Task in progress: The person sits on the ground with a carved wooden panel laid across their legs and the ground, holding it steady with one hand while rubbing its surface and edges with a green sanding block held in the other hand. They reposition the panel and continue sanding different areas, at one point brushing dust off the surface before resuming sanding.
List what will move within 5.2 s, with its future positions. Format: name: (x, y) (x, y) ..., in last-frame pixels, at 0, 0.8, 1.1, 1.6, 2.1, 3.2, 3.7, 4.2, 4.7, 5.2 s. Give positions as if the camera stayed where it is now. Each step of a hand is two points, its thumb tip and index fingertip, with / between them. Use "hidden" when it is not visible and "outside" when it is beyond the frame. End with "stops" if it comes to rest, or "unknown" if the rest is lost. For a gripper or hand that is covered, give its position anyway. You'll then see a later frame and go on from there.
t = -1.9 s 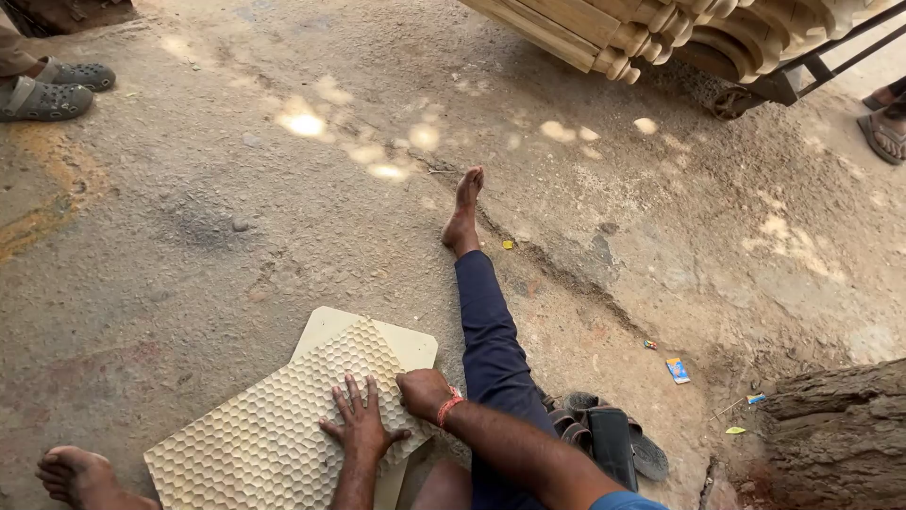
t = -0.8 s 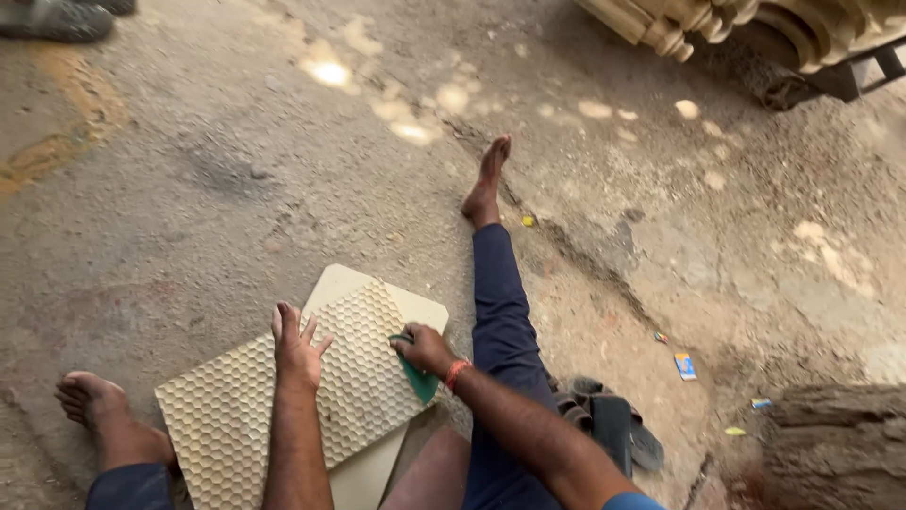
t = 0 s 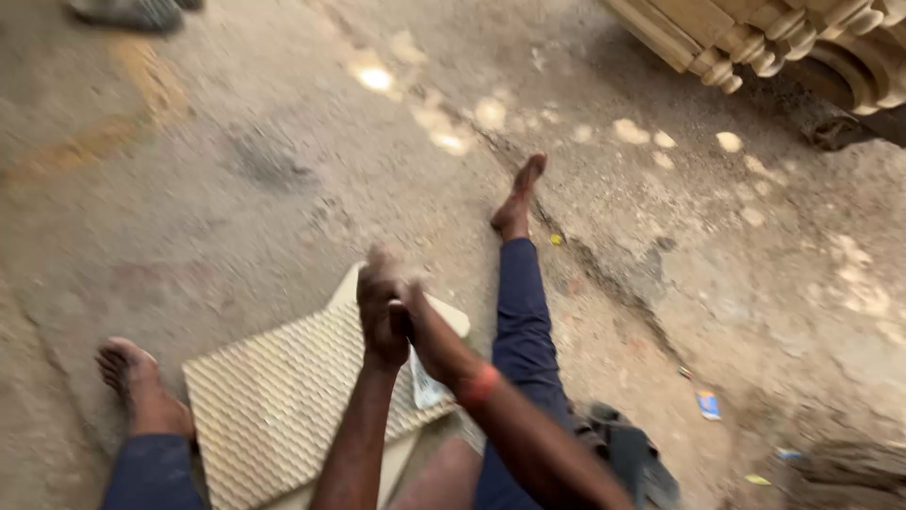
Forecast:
green folded sanding disc: (428, 382) (428, 382) (428, 382) (428, 382) (428, 382) (428, 382) (442, 356) (466, 345) (444, 354) (457, 358)
left hand: (393, 308)/(387, 269) (355, 284)/(397, 269) (358, 283)/(397, 269) (334, 282)/(379, 260) (337, 284)/(378, 263) (343, 278)/(369, 259) (428, 324)/(434, 342) (440, 333)/(429, 334) (452, 344)/(448, 344) (442, 380)/(393, 331)
right hand: (436, 293)/(392, 292) (509, 216)/(435, 209) (462, 259)/(407, 256) (545, 183)/(454, 158) (508, 183)/(421, 177) (470, 288)/(463, 302) (438, 378)/(464, 329) (479, 330)/(477, 326) (457, 348)/(453, 346) (463, 343)/(461, 352)

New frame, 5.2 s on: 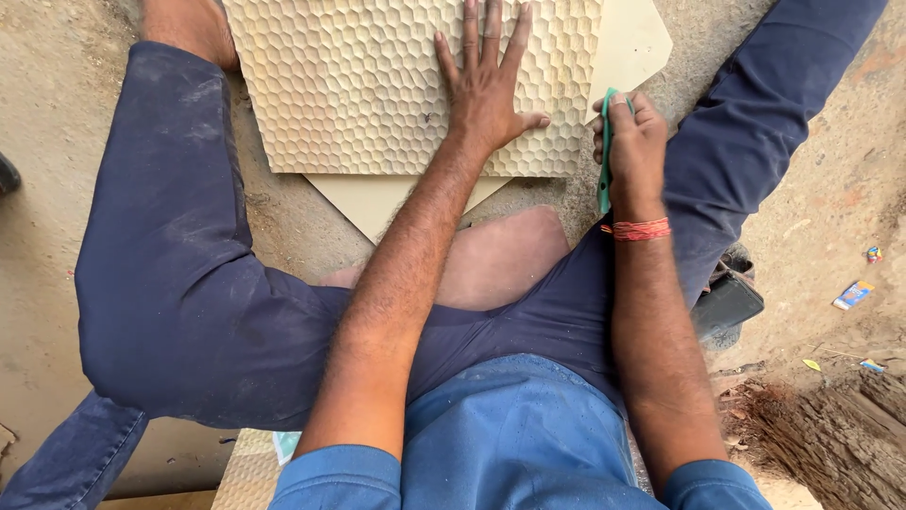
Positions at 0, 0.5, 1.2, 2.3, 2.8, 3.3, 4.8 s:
green folded sanding disc: (606, 149) (583, 129) (569, 128) (570, 123) (567, 122) (567, 123) (602, 92)
left hand: (545, 124)/(522, 8) (537, 122)/(518, 5) (531, 133)/(517, 0) (535, 138)/(520, 0) (534, 136)/outside (533, 133)/outside (530, 146)/(514, 5)
right hand: (613, 97)/(600, 108) (564, 118)/(581, 125) (554, 107)/(580, 104) (553, 105)/(576, 104) (556, 103)/(577, 101) (552, 102)/(575, 99) (573, 100)/(601, 104)

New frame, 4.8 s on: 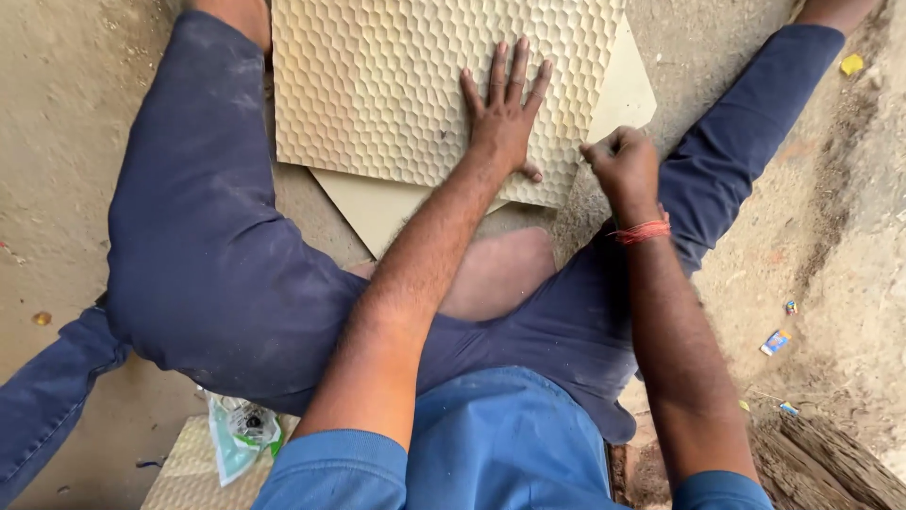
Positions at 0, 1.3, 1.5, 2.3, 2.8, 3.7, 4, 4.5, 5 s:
green folded sanding disc: (600, 150) (573, 174) (570, 167) (581, 143) (587, 160) (570, 200) (567, 206) (564, 205) (562, 202)
left hand: (537, 186)/(542, 64) (534, 185)/(543, 66) (533, 184)/(544, 65) (533, 182)/(541, 60) (532, 181)/(540, 60) (531, 169)/(539, 51) stops
right hand: (578, 152)/(601, 160) (568, 155)/(590, 158) (567, 155)/(589, 155) (568, 157)/(586, 151) (570, 152)/(594, 161) (576, 146)/(579, 156) stops

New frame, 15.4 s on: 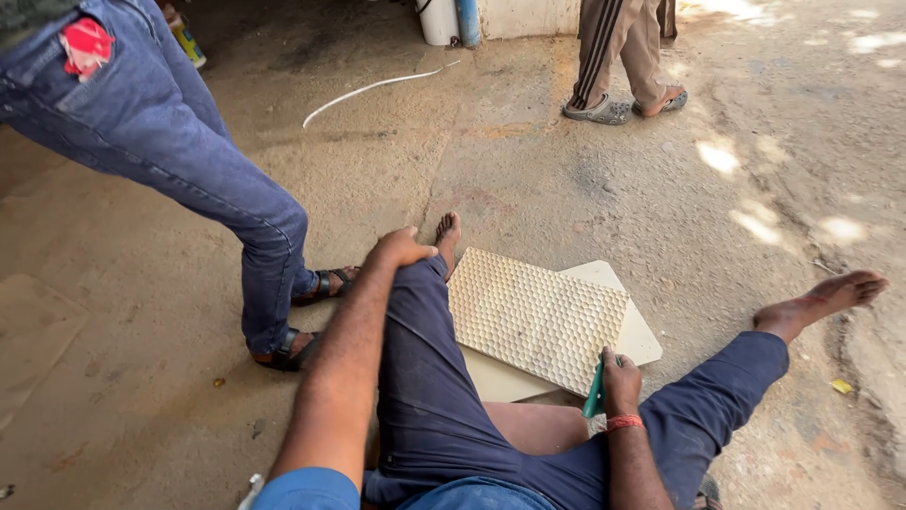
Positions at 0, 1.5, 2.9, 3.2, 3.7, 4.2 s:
green folded sanding disc: (595, 388) (588, 390) (635, 356) (615, 363) (637, 367) (778, 222)
left hand: (434, 254)/(413, 226) (430, 268)/(410, 240) (484, 163)/(464, 100) (512, 199)/(493, 146) (509, 419)/(505, 372) (533, 416)/(537, 390)
right hand: (605, 347)/(603, 361) (603, 347)/(598, 360) (638, 306)/(640, 315) (622, 314)/(626, 323) (653, 313)/(651, 327) (826, 163)/(799, 176)

